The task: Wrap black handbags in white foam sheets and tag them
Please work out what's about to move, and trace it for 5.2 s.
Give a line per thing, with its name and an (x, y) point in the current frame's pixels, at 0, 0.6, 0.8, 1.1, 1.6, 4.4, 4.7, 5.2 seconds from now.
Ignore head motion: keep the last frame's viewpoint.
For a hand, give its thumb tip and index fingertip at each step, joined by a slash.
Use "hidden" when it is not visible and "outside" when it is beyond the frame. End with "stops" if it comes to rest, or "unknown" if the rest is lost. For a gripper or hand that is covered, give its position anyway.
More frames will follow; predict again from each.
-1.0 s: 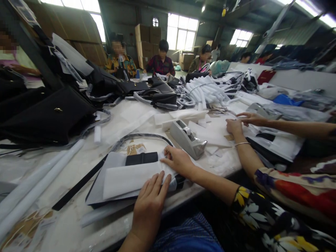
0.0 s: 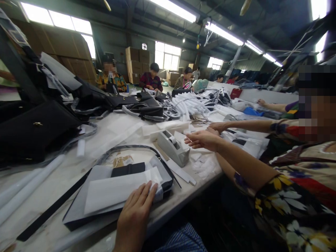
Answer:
black handbag: (120, 188) (118, 191) (117, 191) (119, 189) (118, 190) (130, 183) (125, 187) (123, 185)
folded white foam sheet: (122, 191) (119, 194) (119, 193) (121, 192) (122, 194) (130, 186) (125, 189) (121, 187)
thin white foam strip: (156, 179) (157, 181) (155, 180) (153, 179) (156, 184) (157, 182) (155, 182) (150, 171)
piece of clear tape: (186, 143) (191, 161) (187, 166) (153, 178) (151, 181) hidden hidden hidden
left hand: (144, 201)/(156, 185) (145, 203)/(155, 186) (145, 203)/(156, 186) (145, 202)/(157, 185) (147, 203)/(156, 187) (156, 203)/(159, 192) (149, 200)/(156, 186) (149, 205)/(155, 190)
right hand: (185, 136)/(185, 142) (191, 159)/(192, 163) (188, 166)/(188, 168) (156, 179)/(157, 180) (153, 182)/(155, 178) (139, 152)/(140, 154) (146, 171)/(143, 165) (148, 197)/(141, 178)

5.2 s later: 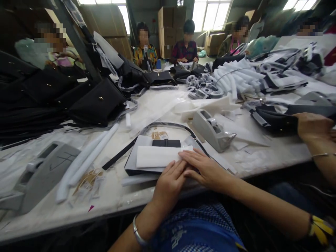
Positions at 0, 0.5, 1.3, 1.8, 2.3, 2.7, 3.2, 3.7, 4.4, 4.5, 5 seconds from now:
black handbag: (163, 155) (166, 152) (167, 148) (165, 149) (167, 160) (167, 156) (125, 140) (111, 139) (119, 132) (123, 133) (116, 122)
folded white foam sheet: (162, 157) (169, 153) (168, 149) (166, 148) (171, 163) (168, 159) (115, 131) (91, 135) (106, 124) (111, 125) (102, 112)
thin white foam strip: (187, 149) (187, 147) (187, 145) (187, 144) (193, 156) (197, 153) (120, 122) (94, 116) (112, 110) (117, 110) (109, 91)
thin white foam strip: hidden hidden hidden hidden hidden hidden (174, 111) (176, 160) (184, 187) (184, 198) (177, 205)
left hand: (186, 178)/(192, 167) (150, 170)/(161, 159) (149, 173)/(156, 161) (147, 173)/(157, 163) (161, 179)/(171, 172) (152, 178)/(163, 171) (129, 168)/(108, 159) (123, 166)/(100, 156) (129, 164)/(104, 152) (131, 164)/(107, 151) (125, 162)/(96, 146)
right hand: (185, 170)/(178, 153) (192, 163)/(180, 155) (169, 182)/(174, 178) (172, 183)/(170, 182) (157, 117)/(153, 116) (159, 111)/(160, 111) (172, 102)/(177, 104) (176, 148)/(175, 140) (181, 170)/(179, 180) (183, 186)/(185, 191) (149, 165)/(149, 148)

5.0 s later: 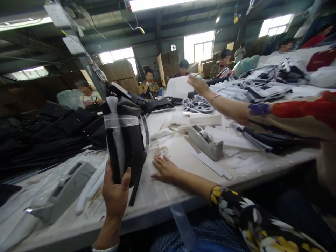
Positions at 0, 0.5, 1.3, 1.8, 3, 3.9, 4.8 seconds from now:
black handbag: (125, 140) (170, 158) (165, 174) (167, 171) (170, 167) (172, 169) (173, 169)
folded white foam sheet: (117, 134) (169, 160) (169, 177) (171, 173) (177, 166) (173, 171) (174, 167)
thin white foam strip: (121, 121) (191, 156) hidden hidden (190, 164) (192, 165) (193, 163)
thin white foam strip: (180, 217) hidden hidden (148, 152) (165, 192) (173, 204) (165, 179)
left hand: (131, 169)/(111, 158) (152, 185)/(161, 176) (161, 195)/(171, 188) (164, 194)/(174, 184) (162, 196)/(163, 186) (161, 195)/(161, 183) (159, 196)/(163, 184)
right hand: (151, 177)/(152, 162) (186, 192)/(180, 194) (151, 159)/(153, 157) (146, 147)/(149, 149) (159, 185)/(151, 185) (173, 196)/(160, 200) (165, 188)/(163, 184)

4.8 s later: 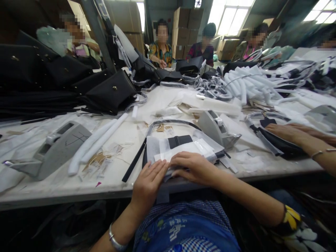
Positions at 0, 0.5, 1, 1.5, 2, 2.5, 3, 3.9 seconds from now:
black handbag: (181, 152) (172, 154) (175, 153) (182, 153) (185, 154) (183, 154) (181, 150) (178, 154)
folded white foam sheet: (184, 150) (175, 157) (177, 160) (182, 156) (185, 156) (183, 156) (185, 146) (180, 154)
thin white foam strip: (165, 157) (160, 154) (160, 157) (163, 193) (169, 202) (174, 195) (166, 167) (166, 165)
right hand: (172, 169)/(169, 165) (157, 145)/(159, 148) (160, 146)/(152, 136) (178, 203)/(169, 199) (173, 211)/(169, 213) (182, 192)/(173, 197) (165, 160)/(165, 161) (206, 131)/(205, 128)

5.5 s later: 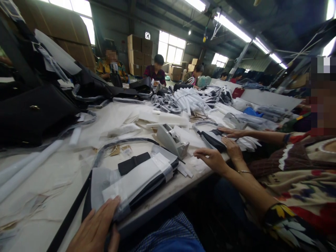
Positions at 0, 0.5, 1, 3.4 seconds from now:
black handbag: (131, 181) (128, 176) (126, 186) (127, 171)
folded white foam sheet: (135, 181) (125, 187) (131, 187) (133, 179)
thin white foam strip: (164, 167) (160, 169) (155, 173) (156, 161)
thin white foam strip: (120, 202) (118, 199) (112, 198) (100, 205)
piece of clear tape: (194, 157) (120, 204) (118, 197) hidden
left hand: (112, 224)/(118, 201) (107, 230)/(118, 202) (108, 230)/(119, 205) (80, 204)/(36, 192)
right hand: (194, 155)/(193, 155) (125, 207)/(127, 207) (118, 194)/(119, 192) unknown

